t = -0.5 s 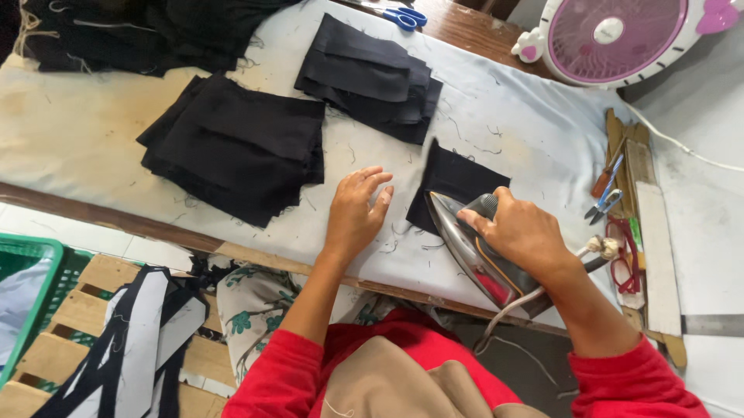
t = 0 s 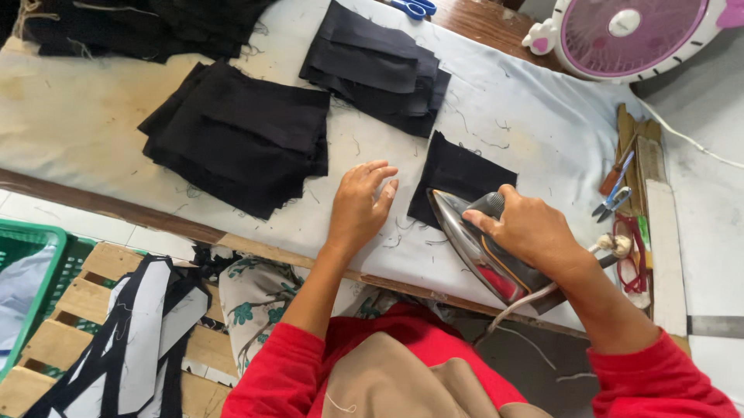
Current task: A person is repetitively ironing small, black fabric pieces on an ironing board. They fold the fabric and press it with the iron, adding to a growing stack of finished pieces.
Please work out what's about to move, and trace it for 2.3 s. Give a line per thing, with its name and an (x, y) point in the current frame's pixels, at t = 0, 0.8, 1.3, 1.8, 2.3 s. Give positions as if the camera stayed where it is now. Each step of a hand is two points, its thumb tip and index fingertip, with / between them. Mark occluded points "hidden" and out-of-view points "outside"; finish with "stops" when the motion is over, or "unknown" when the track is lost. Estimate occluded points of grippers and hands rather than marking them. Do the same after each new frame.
metal clothes iron: (498, 258) (514, 170) (504, 168) (546, 159) (556, 152)
small square black fabric piece: (460, 187) (460, 187) (460, 187) (460, 187) (476, 189)
left hand: (395, 184)/(396, 171) (394, 183)/(397, 172) (395, 182)/(396, 170) (399, 183)/(400, 173) (449, 165)/(438, 166)
right hand: (471, 215)/(502, 199) (498, 158)/(516, 136) (484, 153)/(507, 133) (527, 119)/(556, 119) (543, 102)/(566, 118)

